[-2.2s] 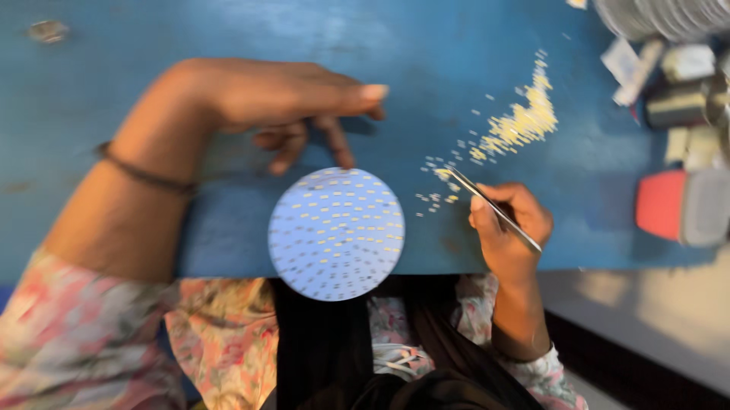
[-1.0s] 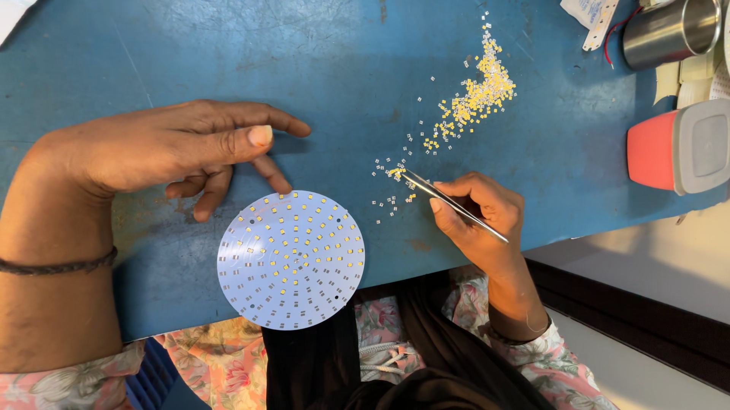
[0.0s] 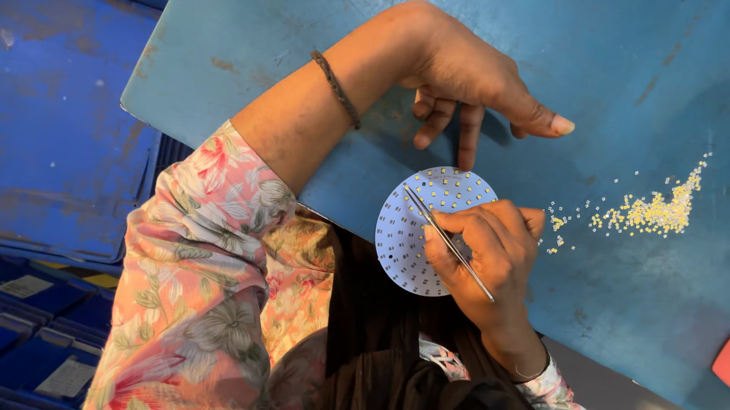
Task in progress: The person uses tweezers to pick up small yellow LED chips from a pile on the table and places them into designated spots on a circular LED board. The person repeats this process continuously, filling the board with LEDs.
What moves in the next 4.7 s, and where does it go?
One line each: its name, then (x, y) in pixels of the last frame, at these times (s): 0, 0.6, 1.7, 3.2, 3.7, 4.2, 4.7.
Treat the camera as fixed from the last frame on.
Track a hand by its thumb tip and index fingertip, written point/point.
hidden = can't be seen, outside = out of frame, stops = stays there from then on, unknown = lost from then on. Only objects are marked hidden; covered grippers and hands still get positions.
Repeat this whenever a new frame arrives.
metal tweezers: (449, 243) (449, 242) (599, 284) (623, 269) (616, 257) (617, 248) (642, 253)
round white LED board: (439, 231) (440, 232) (471, 231) (407, 153) (414, 141) (421, 135) (446, 145)
left hand: (557, 135)/(515, 131) (558, 140)/(519, 128) (553, 144)/(524, 132) (451, 70)/(443, 55) (461, 70)/(461, 51) (465, 63)/(468, 43) (503, 72)/(505, 70)
right hand: (421, 231)/(440, 222) (423, 230)/(439, 222) (582, 266)/(595, 262) (612, 268)/(615, 256) (606, 256)/(605, 243) (606, 248)/(608, 236) (631, 253)/(634, 239)

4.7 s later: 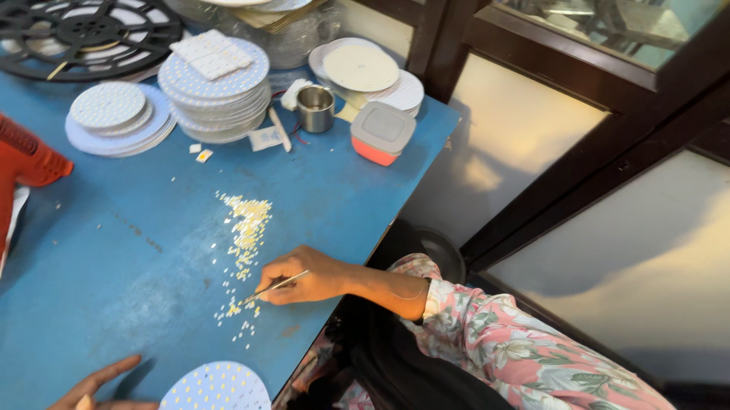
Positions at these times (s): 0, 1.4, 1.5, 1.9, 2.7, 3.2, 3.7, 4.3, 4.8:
metal tweezers: (275, 287) outside outside outside outside outside outside (279, 281) (285, 288)
round white LED board: (216, 391) outside outside outside outside outside outside outside outside
left hand: (143, 361)/(157, 338) outside/(94, 384) outside/(95, 383) outside/(93, 388) outside/(111, 399) outside/(110, 393) outside/(111, 399) (92, 401)/(124, 371) (108, 407)/(137, 367)
right hand: (270, 301)/(264, 293) outside outside outside outside outside outside (263, 289)/(267, 285) (272, 299)/(274, 289)

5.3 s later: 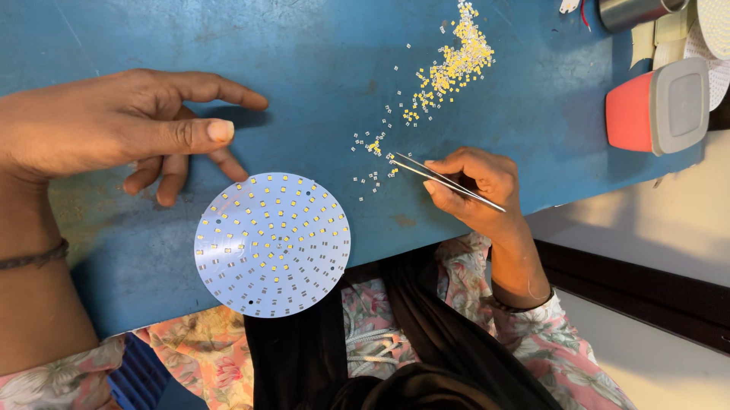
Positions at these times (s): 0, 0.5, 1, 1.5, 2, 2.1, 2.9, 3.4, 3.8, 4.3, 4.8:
metal tweezers: (448, 183) (449, 187) (474, 167) (428, 184) (294, 242) (295, 244) (465, 165) (462, 183) (458, 184) (463, 184) (465, 183)
round white LED board: (273, 245) (272, 248) (257, 250) (251, 242) (252, 243) (252, 244) (262, 238) (278, 237) (276, 238) (275, 242) (275, 243)
left hand: (238, 133)/(247, 108) (247, 138)/(255, 109) (243, 130)/(264, 101) (231, 119)/(257, 115) (233, 129)/(268, 101) (235, 132)/(268, 106) (250, 114)/(279, 92) (255, 121)/(283, 96) (243, 125)/(280, 104) (244, 131)/(280, 106) (245, 133)/(280, 106)
right hand: (428, 181)/(434, 168) (428, 188)/(433, 171) (477, 170)/(468, 175) (428, 187)/(419, 185) (268, 259)/(273, 231) (266, 260)/(274, 230) (440, 159)/(445, 150) (440, 181)/(445, 169) (436, 182)/(442, 169) (439, 180)/(446, 165) (441, 177)/(450, 166)

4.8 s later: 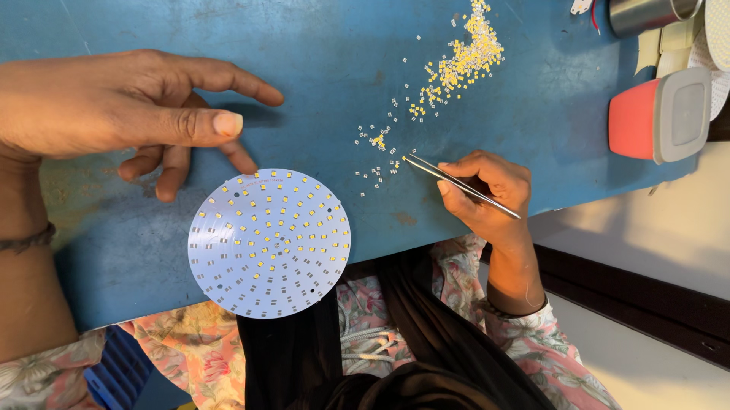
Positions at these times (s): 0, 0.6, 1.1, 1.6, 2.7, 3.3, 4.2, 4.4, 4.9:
metal tweezers: (463, 187) (460, 179) (307, 254) (309, 237) (466, 178) (454, 182) (282, 252) (285, 250) (293, 254)
round white LED board: (269, 243) (262, 241) (253, 240) (263, 235) (269, 234) (263, 234) (248, 243) stops
left hand: (242, 129)/(279, 100) (245, 124)/(275, 93) (239, 109)/(271, 97) (253, 116)/(276, 88) (277, 112)/(289, 85) (262, 117)/(288, 86) (239, 124)/(261, 109) (240, 126)/(259, 111) (243, 126)/(267, 111)
right hand: (439, 180)/(449, 169) (437, 173)/(443, 161) (282, 257)/(285, 235) (284, 253)/(284, 224) (445, 172)/(450, 165) (433, 176)/(439, 165) (253, 255)/(262, 236) (254, 256)/(265, 234) (263, 255)/(270, 237)

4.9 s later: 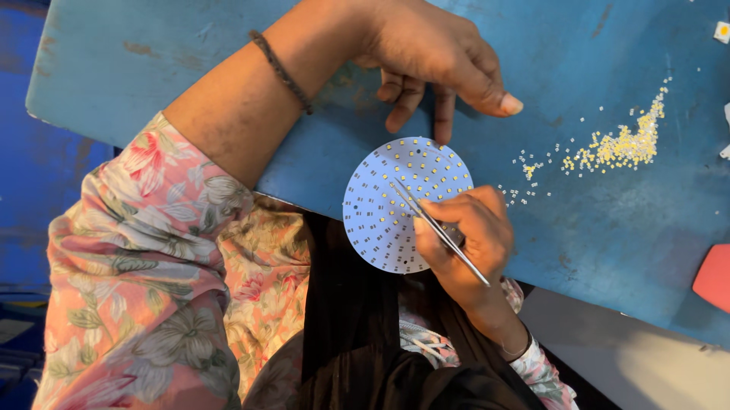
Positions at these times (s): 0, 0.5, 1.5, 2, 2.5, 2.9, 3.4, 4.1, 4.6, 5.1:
metal tweezers: (441, 232) (560, 241) (560, 249) (558, 245) (555, 239) (458, 225) (445, 222) (472, 229) (558, 237) (551, 233)
round white LED board: (408, 205) (412, 209) (437, 209) (434, 210) (429, 208) (417, 206) (419, 210) (420, 209) (438, 209) (441, 207)
left hand: (510, 114)/(483, 112) (513, 123)/(490, 113) (508, 130)/(503, 116) (504, 131)/(501, 115) (507, 123)/(500, 111) (518, 112)/(491, 111) (514, 106)/(473, 112) (511, 105)/(482, 103) (512, 118)/(496, 104) (512, 118)/(499, 103)
right hand: (415, 220)/(430, 208) (543, 221)/(548, 218) (541, 230)/(553, 225) (542, 227)/(553, 221) (541, 222)/(549, 218) (433, 210)/(448, 202) (419, 206)/(440, 200) (450, 209)/(467, 200) (547, 215)/(557, 215) (534, 214)/(548, 211)

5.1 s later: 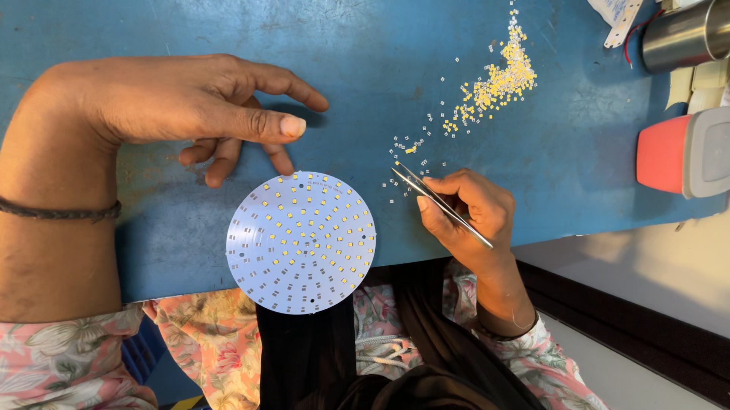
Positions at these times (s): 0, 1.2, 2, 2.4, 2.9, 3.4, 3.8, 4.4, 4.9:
metal tweezers: (443, 205) (286, 252) (484, 171) (446, 205) (441, 199) (337, 244) (307, 257) (372, 234) (456, 215)
round white LED board: (301, 243) (283, 250) (296, 251) (309, 239) (307, 242) (296, 245) (289, 246) (284, 247) (303, 244)
left hand: (308, 135)/(326, 106) (271, 130)/(294, 108) (300, 137)/(311, 112) (315, 132)/(317, 103) (301, 136)/(313, 109) (292, 124)/(303, 116) (288, 133)/(292, 111) (287, 130)/(297, 111) (307, 136)/(313, 106)
right hand: (418, 194)/(432, 184) (252, 242)/(271, 235) (462, 147)/(473, 148) (423, 191)/(434, 184) (420, 188)/(430, 178) (308, 247)/(319, 229) (274, 253)/(293, 241) (332, 222)/(353, 207) (432, 201)/(444, 195)

